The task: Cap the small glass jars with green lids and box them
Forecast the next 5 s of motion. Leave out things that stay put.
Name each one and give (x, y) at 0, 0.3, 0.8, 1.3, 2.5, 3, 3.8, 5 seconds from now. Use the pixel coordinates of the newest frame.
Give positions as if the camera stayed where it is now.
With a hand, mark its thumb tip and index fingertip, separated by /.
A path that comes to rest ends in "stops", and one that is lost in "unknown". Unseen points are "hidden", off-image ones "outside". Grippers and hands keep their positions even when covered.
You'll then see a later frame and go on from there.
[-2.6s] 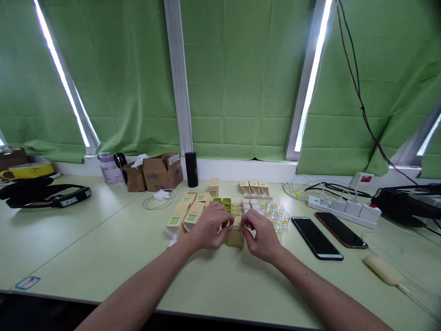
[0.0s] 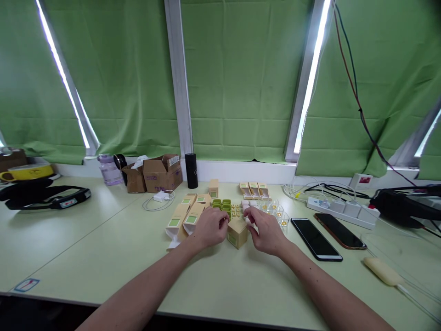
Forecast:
small tan cardboard box: (237, 234) (239, 232) (240, 232) (237, 224) hidden hidden hidden (223, 187)
left hand: (210, 222)/(213, 227) (210, 219)/(209, 226) (225, 229)/(226, 217) (220, 225)/(227, 214) (214, 195)/(216, 189) (221, 200)/(219, 194) (221, 196)/(218, 191) unknown
right hand: (238, 229)/(230, 219) (239, 222)/(234, 216) (240, 222)/(237, 217) (237, 218)/(237, 218) (228, 228)/(229, 228) (227, 229)/(228, 228) (226, 231)/(227, 228) (223, 240)/(224, 237)

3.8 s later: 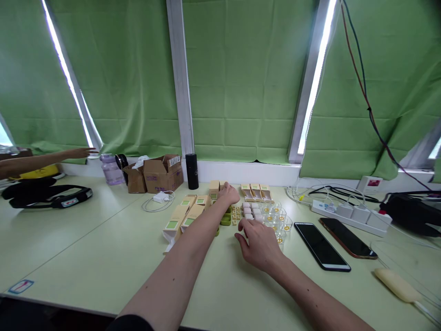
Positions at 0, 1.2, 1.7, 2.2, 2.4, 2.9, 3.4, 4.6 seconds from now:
green square lid: (214, 231) (214, 231) (214, 231) (214, 231) (214, 231) (214, 231) (216, 229) (238, 215)
right hand: (226, 235)/(226, 233) (223, 245)/(224, 242) (222, 245)/(224, 241) (222, 246)/(224, 244) (222, 248)/(224, 246) (223, 247)/(223, 246) (226, 241)/(222, 235) (229, 224)/(231, 208)

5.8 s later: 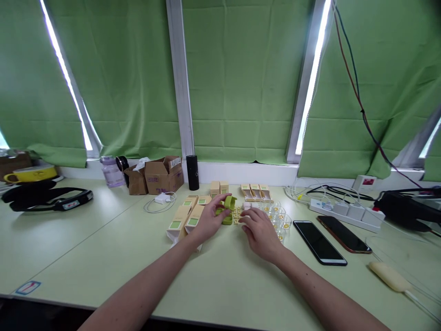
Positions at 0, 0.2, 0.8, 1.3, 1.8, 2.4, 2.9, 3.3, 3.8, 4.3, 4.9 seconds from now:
green square lid: (229, 202) (228, 201) (230, 202) (234, 207) (239, 212) (240, 216) (241, 217) (241, 218) (241, 219) (241, 221) (239, 215)
left hand: (217, 211)/(217, 197) (216, 209)/(215, 195) (217, 209)/(216, 195) (220, 214)/(220, 199) (226, 221)/(226, 205) (229, 227)/(227, 208) (229, 228)/(228, 210) (228, 229)/(229, 211) (228, 230)/(230, 212) (228, 231)/(230, 213) (224, 224)/(224, 208)
right hand: (230, 226)/(223, 224) (226, 234)/(220, 231) (230, 224)/(225, 227) (236, 212)/(231, 213) (237, 210)/(235, 212) (235, 217)/(231, 217) (235, 219)/(229, 218) (235, 218)/(230, 219) (234, 219)/(230, 222) (232, 219)/(228, 223) (233, 225)/(228, 208)

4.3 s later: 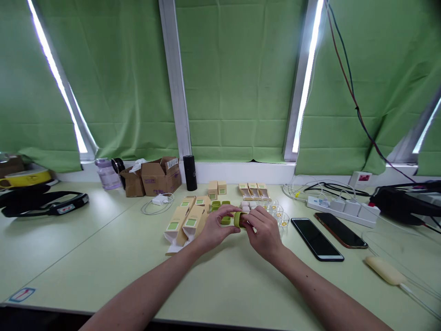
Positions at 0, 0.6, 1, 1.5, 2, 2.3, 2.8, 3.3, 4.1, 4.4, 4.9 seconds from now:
left hand: (225, 231)/(227, 213) (221, 223)/(221, 208) (222, 223)/(222, 206) (219, 217)/(219, 219) (220, 217)/(219, 220) (219, 216)/(218, 219) (219, 215)/(217, 219) (218, 215)/(217, 219) (215, 214)/(215, 216) (217, 220)/(218, 206) (219, 221)/(224, 208)
right hand: (230, 219)/(226, 223) (230, 224)/(225, 208) (232, 222)/(225, 207) (232, 223)/(226, 210) (231, 224)/(224, 211) (231, 223)/(225, 211) (232, 223)/(226, 211) (232, 223)/(226, 211) (233, 223)/(226, 209) (235, 223)/(227, 207) (230, 222)/(225, 212)

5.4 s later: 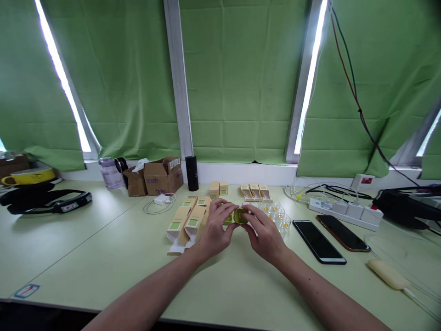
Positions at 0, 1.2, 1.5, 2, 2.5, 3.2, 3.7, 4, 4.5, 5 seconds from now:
green square lid: (240, 216) (241, 216) (240, 216) (240, 216) (239, 211) (241, 217) (242, 214) (241, 217) (236, 210) (235, 208)
small gold ring fitting: hidden hidden hidden hidden hidden (237, 221) (241, 211) (236, 214) hidden hidden
left hand: (221, 221)/(227, 208) (221, 221)/(226, 209) (220, 221)/(225, 209) (221, 221)/(225, 208) (223, 218)/(221, 207) (222, 213)/(221, 226) (220, 218)/(220, 212) (224, 225)/(228, 208) (224, 218)/(220, 204) (220, 214)/(219, 202)
right hand: (232, 223)/(224, 217) (232, 223)/(222, 218) (232, 223)/(222, 218) (232, 223)/(224, 217) (234, 224)/(227, 209) (232, 225)/(224, 209) (229, 221)/(227, 208) (228, 221)/(227, 208) (241, 208)/(238, 205) (239, 227)/(234, 220)

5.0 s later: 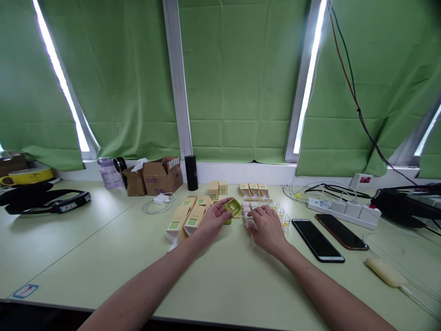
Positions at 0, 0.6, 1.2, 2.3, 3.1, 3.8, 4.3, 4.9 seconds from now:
green square lid: (234, 207) (233, 207) (231, 205) (234, 209) (236, 213) stops
white inner cap: (249, 224) (249, 224) (250, 207) (249, 211) (245, 214) stops
left hand: (219, 213)/(218, 201) (217, 212)/(217, 202) (213, 207)/(216, 202) (217, 208)/(220, 205) (224, 213)/(221, 208) (227, 219)/(221, 212) (228, 222)/(221, 214) (226, 222)/(225, 206)
right hand: (238, 226)/(233, 219) (240, 227)/(235, 222) (240, 206)/(236, 210) (234, 212)/(233, 206) (229, 214)/(228, 210) (228, 216)/(226, 212) (228, 215)/(225, 210) (228, 215)/(228, 215)

